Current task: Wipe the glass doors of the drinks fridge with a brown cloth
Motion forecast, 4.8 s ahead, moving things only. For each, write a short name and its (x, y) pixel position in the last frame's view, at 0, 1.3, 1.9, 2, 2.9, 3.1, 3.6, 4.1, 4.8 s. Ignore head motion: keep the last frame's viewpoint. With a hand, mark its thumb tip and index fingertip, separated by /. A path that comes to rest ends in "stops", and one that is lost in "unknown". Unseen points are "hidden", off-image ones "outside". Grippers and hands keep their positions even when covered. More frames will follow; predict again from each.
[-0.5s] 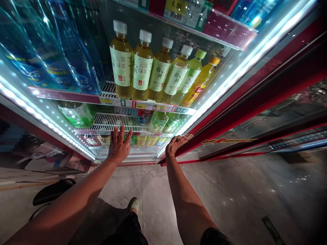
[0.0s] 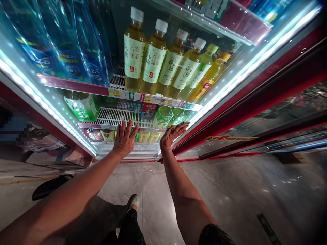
brown cloth: (178, 127) (152, 130) (149, 126) (144, 127) (119, 129) (111, 123) (94, 125) (79, 128) (58, 129)
left hand: (133, 139)/(138, 126) (116, 144)/(117, 129) (109, 144)/(108, 128) (108, 144)/(107, 127) (97, 144)/(96, 126) (91, 143)/(89, 125) (85, 142)/(82, 125) (80, 144)/(75, 126) (72, 148)/(64, 130)
right hand: (169, 131)/(180, 126) (156, 139)/(150, 132) (153, 136)/(144, 131) (149, 137)/(140, 132) (128, 136)/(115, 133) (122, 133)/(109, 129) (106, 134)/(89, 129) (93, 136)/(73, 133) (75, 135)/(51, 130)

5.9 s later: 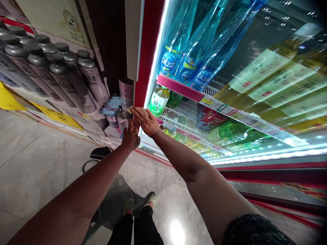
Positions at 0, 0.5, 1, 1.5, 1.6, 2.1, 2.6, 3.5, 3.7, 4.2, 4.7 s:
brown cloth: (131, 110) (142, 119) (152, 120) (174, 130) (175, 135) (196, 142) (207, 148) (217, 157) (222, 155) (232, 158) (233, 163)
left hand: (139, 135)/(136, 122) (141, 132)/(139, 116) (142, 133)/(141, 117) (143, 135)/(141, 117) (144, 135)/(141, 117) (152, 136)/(148, 120) (157, 139)/(151, 122) (172, 142)/(164, 126) (173, 144)/(167, 127) stops
right hand: (140, 121)/(130, 112) (148, 128)/(138, 121) (156, 131)/(151, 125) (176, 139)/(169, 133) (180, 142)/(172, 137) (195, 150)/(189, 144) (207, 156)/(200, 149) (220, 165)/(213, 157) (224, 165)/(217, 157) (229, 167)/(223, 159) (231, 169)/(227, 161)

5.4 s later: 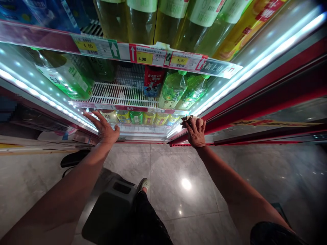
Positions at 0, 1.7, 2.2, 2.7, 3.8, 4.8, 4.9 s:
brown cloth: (189, 121) (186, 122) (198, 119) hidden (169, 121) (149, 117) (149, 115)
left hand: (119, 127)/(93, 110) (122, 128)/(98, 116) unknown
right hand: (188, 130)/(183, 122) (182, 128)/(185, 119) (189, 126)/(196, 117) unknown

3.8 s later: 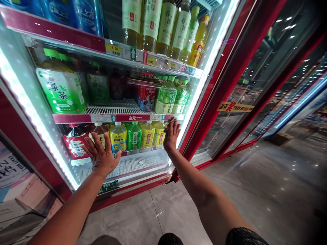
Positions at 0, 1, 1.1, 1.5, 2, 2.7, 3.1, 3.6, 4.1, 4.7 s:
brown cloth: (171, 125) (152, 124) (153, 120) (141, 119) (121, 125) (93, 123) (62, 126) (19, 129) (19, 159) (76, 140)
left hand: (121, 151)/(105, 134) (112, 151)/(104, 137) (107, 151)/(100, 138) (96, 153)/(89, 137) (87, 154)/(75, 138) (80, 155)/(61, 139) (67, 155)/(51, 139) (54, 157)/(16, 149) (24, 167)/outside (75, 165)/(56, 150)
right hand: (170, 133)/(173, 122) (152, 136)/(146, 127) (151, 133)/(149, 123) (141, 134)/(136, 124) (127, 137)/(116, 129) (102, 139)/(86, 130) (78, 143)/(57, 135) (46, 145)/(16, 136) (40, 162)/(17, 156) (88, 153)/(69, 149)

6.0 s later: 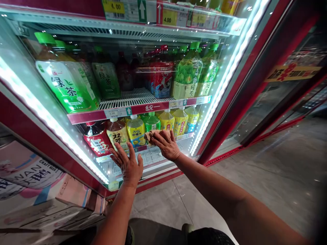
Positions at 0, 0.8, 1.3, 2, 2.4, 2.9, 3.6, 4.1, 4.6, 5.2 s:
brown cloth: (152, 137) (179, 127) (196, 121) (226, 103) (212, 116) (209, 130) (197, 127) (187, 130) (176, 141) (169, 136)
left hand: (139, 155)/(130, 142) (144, 154)/(136, 140) (146, 154)/(138, 140) (153, 155)/(147, 143) (152, 157)/(148, 144) (152, 159)/(146, 145) (153, 162)/(149, 148) (148, 162)/(143, 148) (144, 164)/(136, 148) (137, 163)/(125, 149)
right hand: (162, 143)/(150, 138) (180, 133)/(179, 124) (190, 127)/(199, 117) (216, 112)/(226, 102) (207, 125)/(215, 115) (203, 133)/(211, 127) (192, 132)/(201, 125) (182, 137)/(189, 126) (174, 144)/(177, 133) (165, 146)/(165, 136)

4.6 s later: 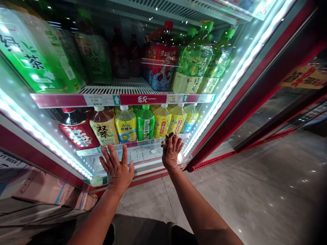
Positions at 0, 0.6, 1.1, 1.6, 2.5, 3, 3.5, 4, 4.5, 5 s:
brown cloth: (170, 140) (162, 133) (143, 132) (124, 138) (75, 146) (42, 161) (80, 160) (108, 153) (122, 146) (138, 145)
left hand: (131, 161)/(123, 144) (124, 160)/(110, 144) (114, 159)/(90, 147) (102, 160)/(73, 151) (64, 165)/(44, 151) outside (35, 165)/(20, 150) (90, 157)/(66, 145) (113, 158)/(95, 143) (133, 163)/(125, 146)
right hand: (167, 143)/(172, 132) (157, 145)/(158, 133) (143, 146)/(137, 137) (129, 152)/(115, 144) (86, 158)/(64, 153) (61, 168)/(36, 166) (77, 174)/(64, 171) (111, 164)/(97, 163) (131, 156)/(116, 153) (142, 155)/(132, 148)

